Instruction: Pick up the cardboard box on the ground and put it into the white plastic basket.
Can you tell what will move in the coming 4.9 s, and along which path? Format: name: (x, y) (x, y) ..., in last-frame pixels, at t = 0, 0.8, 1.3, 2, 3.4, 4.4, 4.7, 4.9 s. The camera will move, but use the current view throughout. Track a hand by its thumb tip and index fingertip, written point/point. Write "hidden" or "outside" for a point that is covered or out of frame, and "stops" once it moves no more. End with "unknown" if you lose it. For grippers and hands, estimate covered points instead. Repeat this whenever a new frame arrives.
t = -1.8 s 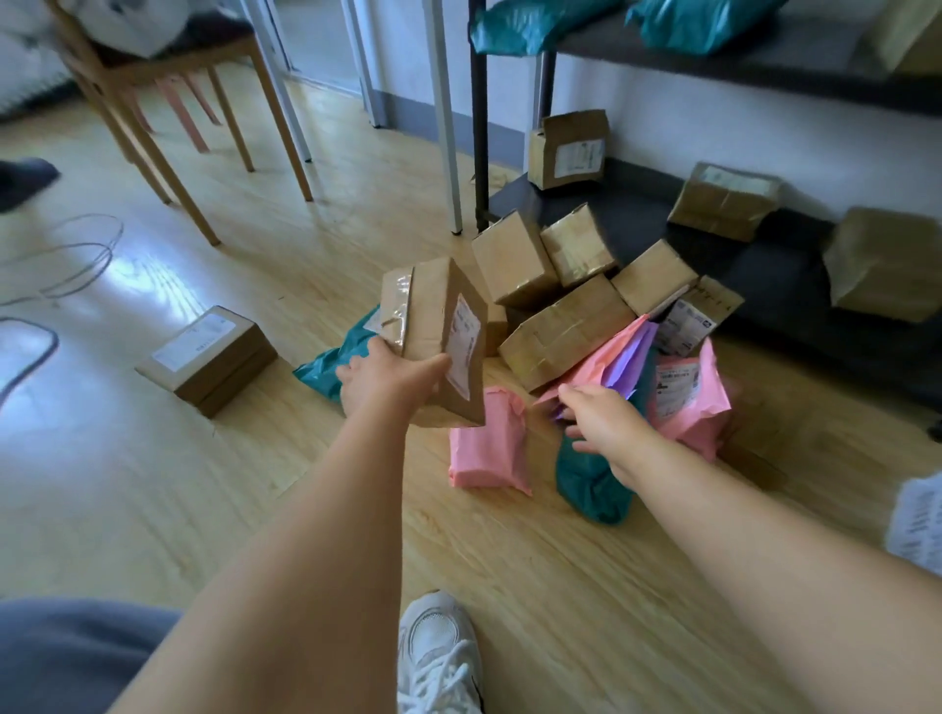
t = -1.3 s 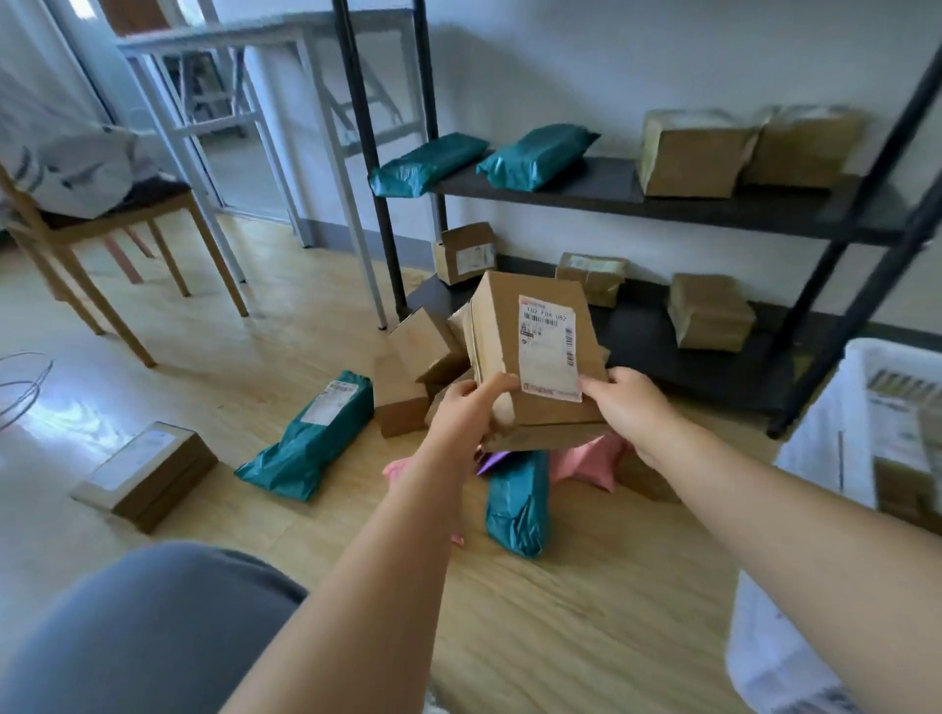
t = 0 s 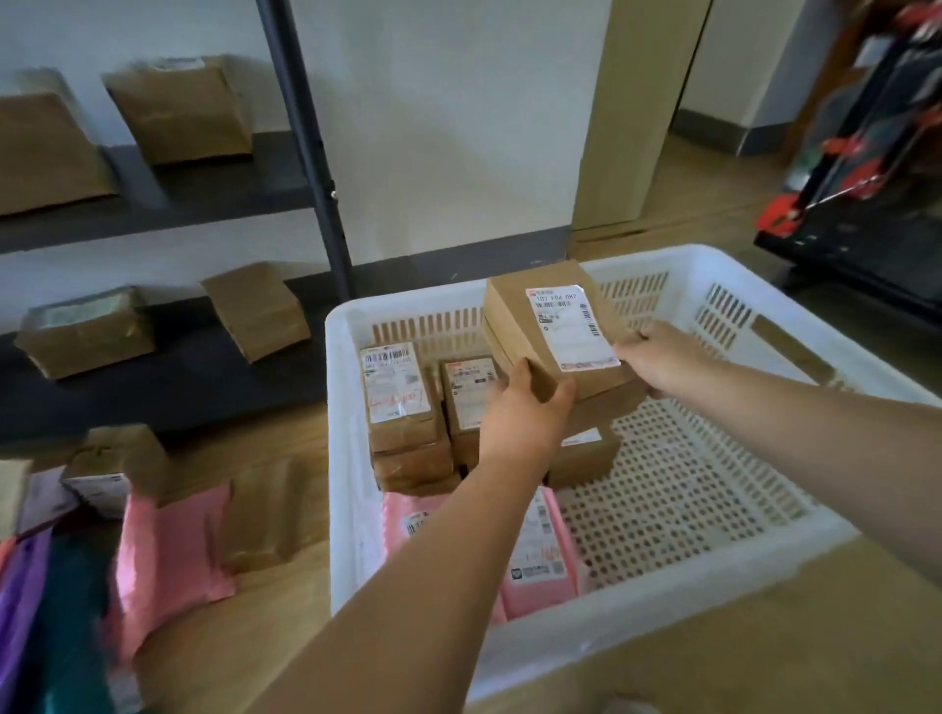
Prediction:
cardboard box with red-headed white label: (564, 336) (556, 389) (563, 391) (538, 388) stops
long taped cardboard box with yellow-marked label: hidden hidden hidden hidden outside outside (95, 491) (141, 468)
left hand: (571, 373)/(535, 355) (489, 441)/(504, 399) (479, 423)/(491, 365) (57, 579)/(14, 525) outside outside (89, 527)/(84, 468) (129, 543)/(107, 487)
right hand: (617, 342)/(619, 349) (593, 405)/(606, 369) (567, 400)/(574, 362) (191, 524)/(198, 458) outside (49, 533)/(52, 537) (243, 486)/(223, 469) (260, 454)/(230, 431)

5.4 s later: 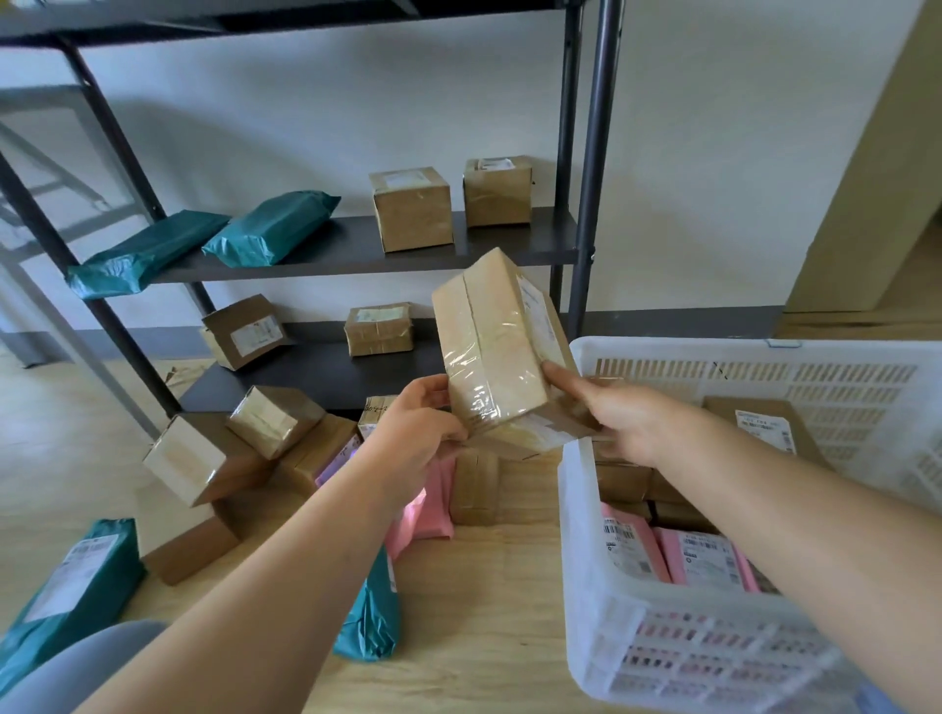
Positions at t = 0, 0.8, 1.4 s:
long taped cardboard box with yellow-marked label: (508, 353) (531, 350) (763, 344)
left hand: (453, 443)/(459, 389) (526, 389)/(499, 387) (768, 356)/(715, 368)
right hand: (535, 359)/(548, 395) (566, 407)/(583, 372) (807, 395)/(805, 382)

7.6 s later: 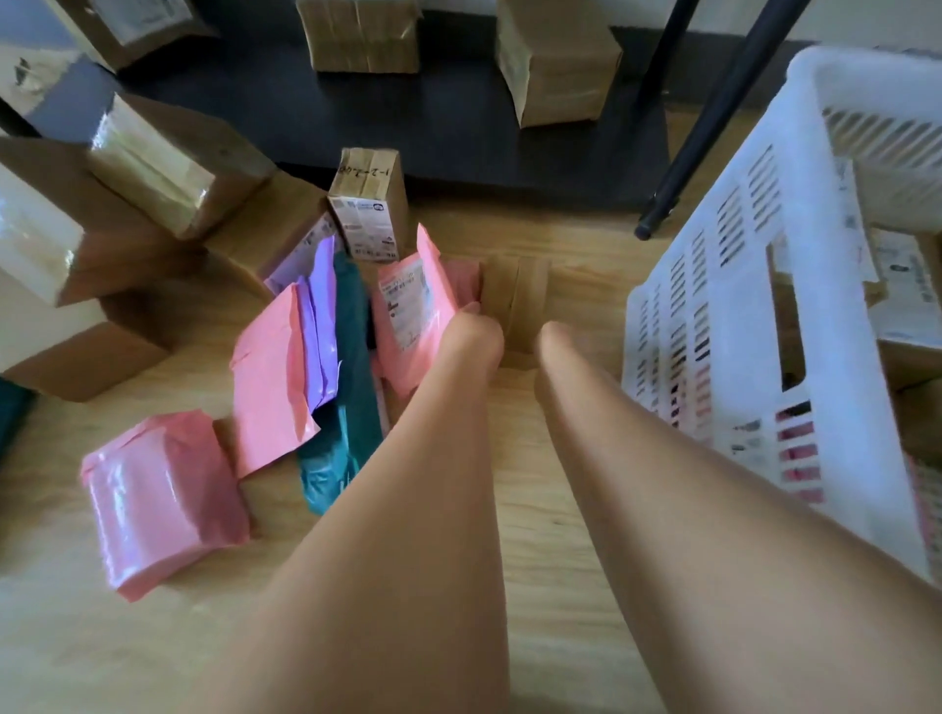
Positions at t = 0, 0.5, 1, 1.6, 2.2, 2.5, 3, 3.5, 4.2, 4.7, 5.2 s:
small flat cardboard box with barcode label: (512, 306) (515, 292) (518, 273) (668, 37) outside (790, 11) (839, 71) outside (877, 268) (909, 247) (927, 221)

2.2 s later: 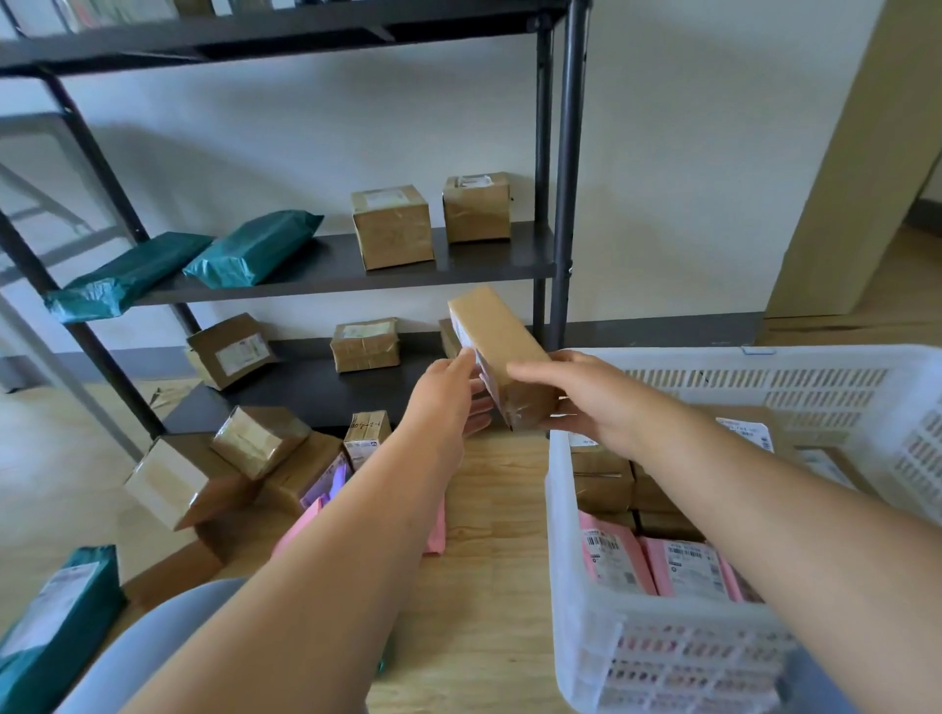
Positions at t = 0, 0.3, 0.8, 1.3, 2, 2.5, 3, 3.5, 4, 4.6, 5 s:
small flat cardboard box with barcode label: (503, 356) (498, 364) (526, 376) (659, 409) (646, 435) (648, 423) (648, 410) stops
small narrow cardboard box with black handwritten numbers: (368, 437) (368, 437) (368, 437) (368, 437) (368, 437) (368, 437) (368, 437) (368, 437) (367, 441) (377, 432) (398, 418)
left hand: (473, 354)/(476, 368) (483, 375)/(480, 390) (521, 389)/(502, 381) (635, 452)/(647, 436) (637, 469)/(652, 448) (597, 426)/(602, 400) (428, 427)/(427, 419) (337, 449)/(336, 443) (336, 436)/(336, 439) (352, 432)/(355, 415) (369, 397)/(367, 389)
right hand: (499, 372)/(520, 369) (524, 371)/(515, 384) (547, 396)/(548, 389) (681, 413)/(676, 423) (682, 458)/(677, 444) (680, 435)/(681, 419) (493, 440)/(484, 414) (385, 442)/(391, 422) (380, 439)/(386, 423) (390, 431)/(376, 431) (408, 402)/(406, 377)

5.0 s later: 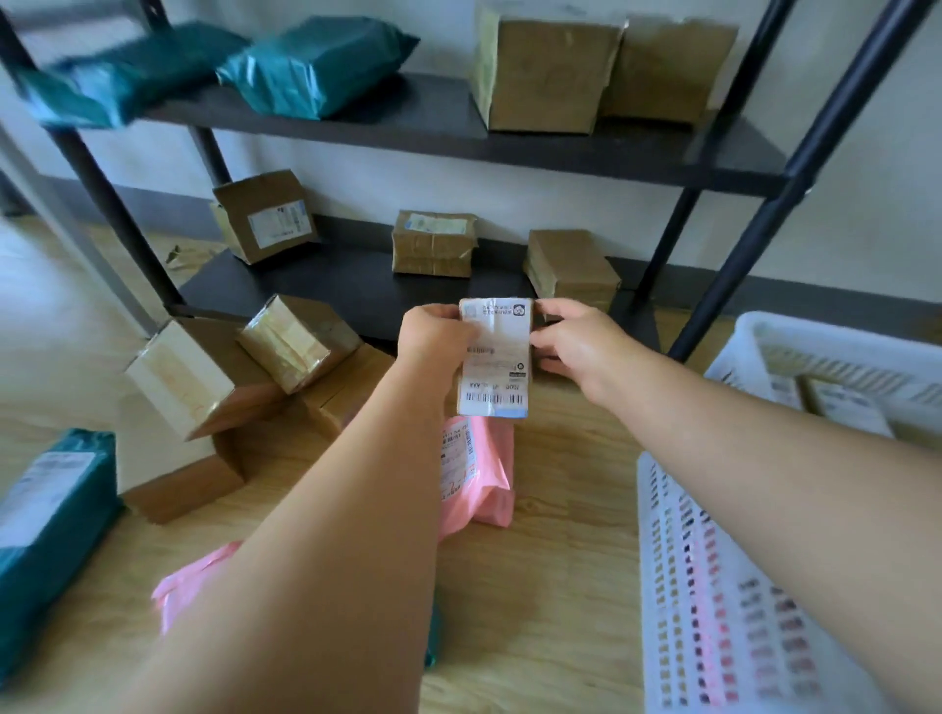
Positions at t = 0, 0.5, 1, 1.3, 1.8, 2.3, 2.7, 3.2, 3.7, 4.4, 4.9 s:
small narrow cardboard box with black handwritten numbers: (495, 356) (685, 346) (743, 390) (769, 405) (742, 351) (779, 383) (860, 384) outside outside outside outside
left hand: (478, 326)/(473, 311) (695, 293)/(650, 271) (777, 351)/(702, 322) (800, 391)/(699, 366) (819, 324)/(661, 322) (809, 377)/(732, 396) (885, 386)/(806, 422) outside (935, 570)/(914, 572) (910, 645)/(906, 651) (906, 644)/(892, 648)
right hand: (529, 343)/(526, 304) (796, 382)/(776, 301) (864, 442)/(826, 315) (874, 433)/(834, 330) (876, 361)/(818, 377) (909, 365)/(870, 368) outside/(891, 391) outside outside outside outside

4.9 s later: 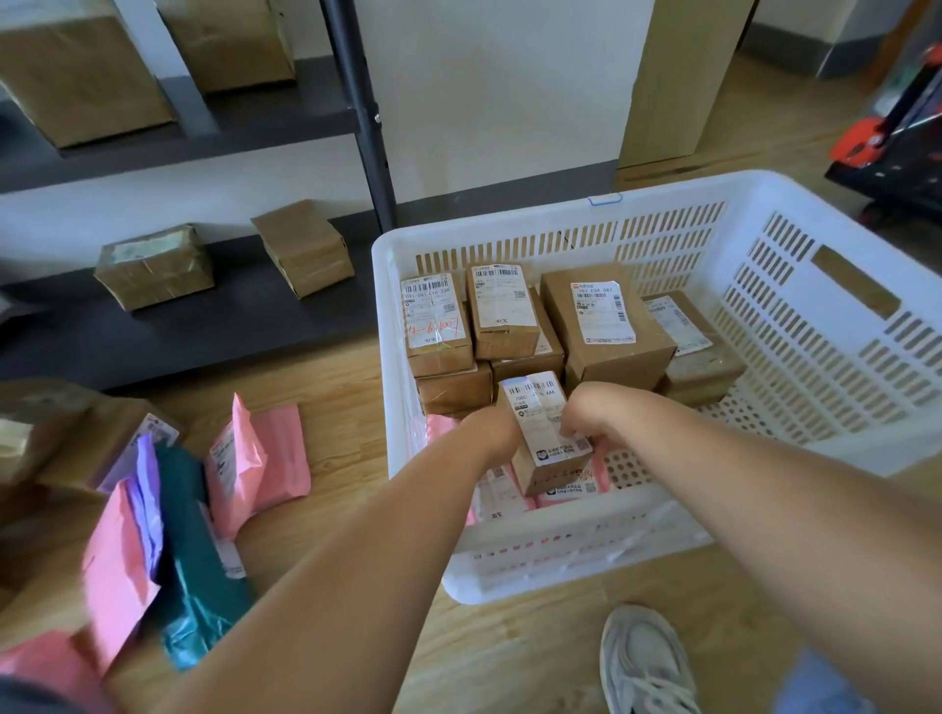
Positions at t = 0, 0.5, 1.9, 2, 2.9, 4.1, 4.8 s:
cardboard box with glossy yellowish tape: (37, 427) (37, 427) (37, 427) (37, 427) (56, 402) (261, 323) (227, 334)
left hand: (505, 435)/(515, 441) (477, 385)/(502, 352) outside outside outside (80, 301)/(109, 292) (96, 352)/(154, 392)
right hand: (569, 429)/(570, 422) (557, 376)/(549, 375) (63, 436)/(73, 415) (49, 425)/(66, 407) (24, 409)/(42, 424) (257, 316)/(259, 327) (261, 372)/(252, 302)

